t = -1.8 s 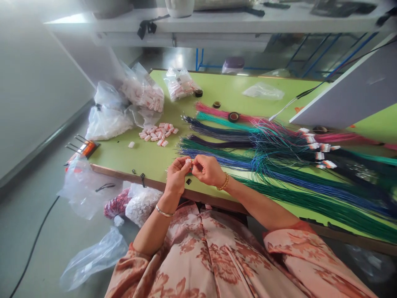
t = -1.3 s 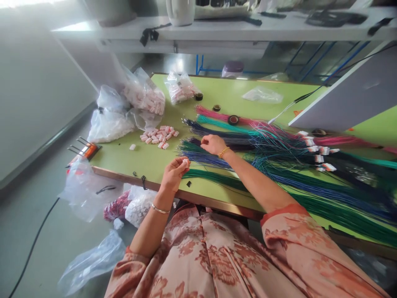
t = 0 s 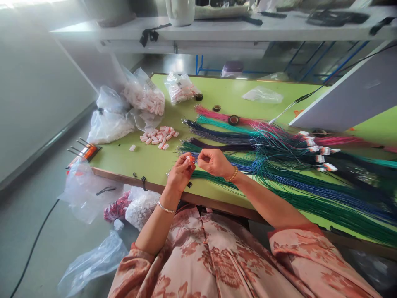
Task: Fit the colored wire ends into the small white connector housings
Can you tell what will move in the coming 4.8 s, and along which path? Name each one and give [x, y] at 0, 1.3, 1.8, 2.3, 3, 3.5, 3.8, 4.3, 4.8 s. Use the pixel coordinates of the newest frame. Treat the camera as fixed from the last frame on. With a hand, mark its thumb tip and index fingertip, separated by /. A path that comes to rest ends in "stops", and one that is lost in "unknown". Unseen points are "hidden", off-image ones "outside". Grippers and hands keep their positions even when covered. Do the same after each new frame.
small white connector housing: [190, 159] [194, 161] [190, 157] [192, 155] [197, 154] stops
dark purple wire: hidden hidden [203, 144] [195, 140] [203, 154] [204, 154] [204, 155] [205, 154] hidden
left hand: [191, 160]/[189, 155] [196, 161]/[194, 158] [192, 156]/[190, 154] [193, 155]/[191, 153] [198, 155]/[197, 150] [200, 154]/[198, 151] [201, 155]/[199, 151] [205, 154]/[201, 153] [201, 154]/[199, 153]
right hand: [199, 163]/[201, 164] [201, 160]/[201, 163] [204, 144]/[204, 146] [197, 141]/[197, 142] [206, 158]/[206, 159] [208, 159]/[207, 160] [207, 158]/[207, 159] [207, 160]/[208, 162] [199, 137]/[197, 138]

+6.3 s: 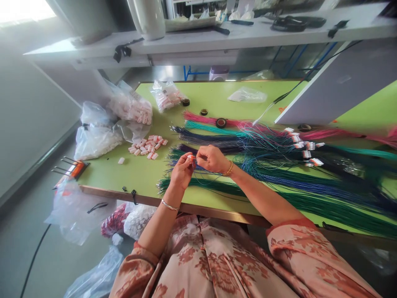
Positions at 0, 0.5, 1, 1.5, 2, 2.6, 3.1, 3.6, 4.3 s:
teal wire: hidden hidden hidden [198, 133] [197, 133] [191, 123] [176, 137] [195, 152] [196, 155]
right hand: [198, 159]/[200, 162] [196, 161]/[199, 164] [198, 162]/[199, 165] [199, 136]/[198, 137] [199, 135]/[198, 135] [192, 126]/[193, 126] [177, 138]/[179, 139] [197, 155]/[199, 154] [197, 158]/[198, 159]

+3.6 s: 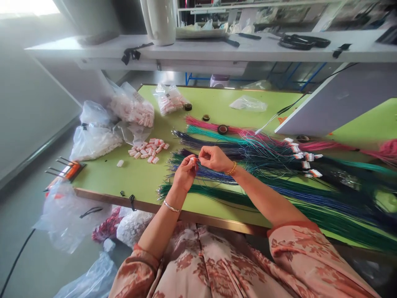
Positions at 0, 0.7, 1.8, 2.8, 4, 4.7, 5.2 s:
small white connector housing: [193, 160] [195, 162] [194, 155] [193, 153] [198, 147] [202, 149] [202, 147]
pink wire: hidden hidden hidden [208, 122] [203, 146] stops
left hand: [196, 160]/[192, 156] [199, 161]/[196, 159] [198, 155]/[195, 152] [195, 153]/[193, 151] [200, 148]/[197, 145] [204, 149]/[201, 146] [205, 147]/[202, 146]
right hand: [200, 161]/[202, 161] [200, 165]/[201, 165] [206, 136]/[204, 138] [209, 123]/[210, 124] [205, 146]/[206, 149] [204, 149]/[205, 151] [206, 149]/[206, 152]

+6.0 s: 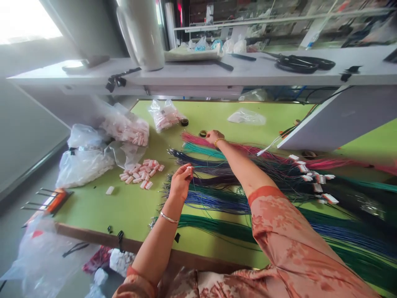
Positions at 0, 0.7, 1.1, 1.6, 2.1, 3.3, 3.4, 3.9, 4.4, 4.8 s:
small white connector housing: [189, 169] [190, 169] [191, 170] [194, 170] [196, 171] [202, 169] [203, 171] hidden hidden hidden
black tape roll: [222, 147] [222, 147] [222, 147] [222, 147] [222, 147] [222, 147] [222, 147] [222, 147] [218, 154] [213, 163]
pink wire: [207, 138] [200, 135] [185, 132] [198, 167] [200, 169] hidden hidden hidden hidden hidden
left hand: [191, 168]/[190, 165] [193, 168]/[190, 166] [193, 169]/[191, 167] [196, 169]/[193, 166] [199, 171]/[196, 168] [207, 170]/[204, 166] [210, 170]/[208, 168] [217, 177]/[216, 180] [213, 180]/[210, 185] [212, 177]/[212, 180]
right hand: [207, 140]/[206, 139] [200, 136]/[201, 136] [186, 133]/[186, 134] [201, 169]/[201, 169] [203, 171]/[203, 172] [218, 171]/[213, 164] [222, 170]/[221, 168] [220, 174]/[221, 172] unknown

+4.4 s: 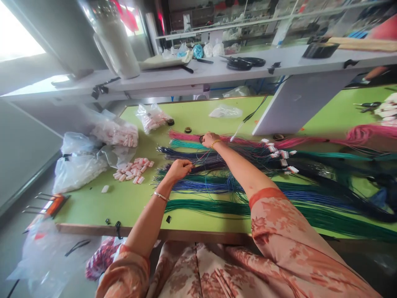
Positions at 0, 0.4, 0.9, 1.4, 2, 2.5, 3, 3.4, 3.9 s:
black tape roll: [198, 145] [191, 151] [195, 166] [194, 167] [199, 169] [198, 167] [196, 165] [201, 176] hidden

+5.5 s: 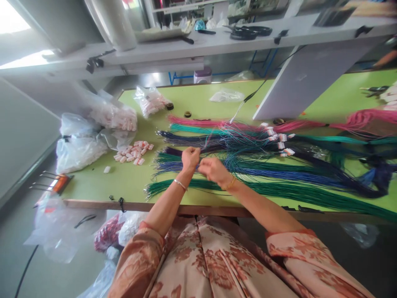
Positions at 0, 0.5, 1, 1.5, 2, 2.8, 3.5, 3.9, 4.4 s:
small white connector housing: hidden hidden [191, 139] [268, 123] [285, 129] [285, 140] stops
black tape roll: hidden [185, 119] [192, 133] stops
left hand: [200, 149]/[198, 154] [194, 156]/[192, 149] [190, 134]/[189, 137] [202, 146]/[196, 138] [201, 146]/[195, 138] [215, 194]/[217, 183] [178, 187]/[176, 178] [167, 189]/[164, 186] [149, 174]/[152, 175]
right hand: [196, 174]/[200, 180] [182, 127]/[182, 120] [198, 143]/[192, 140] [271, 123]/[258, 133] [269, 138]/[287, 134] [225, 148]/[231, 136] [196, 176]/[192, 176] [176, 179]/[169, 177] [168, 184]/[168, 183]

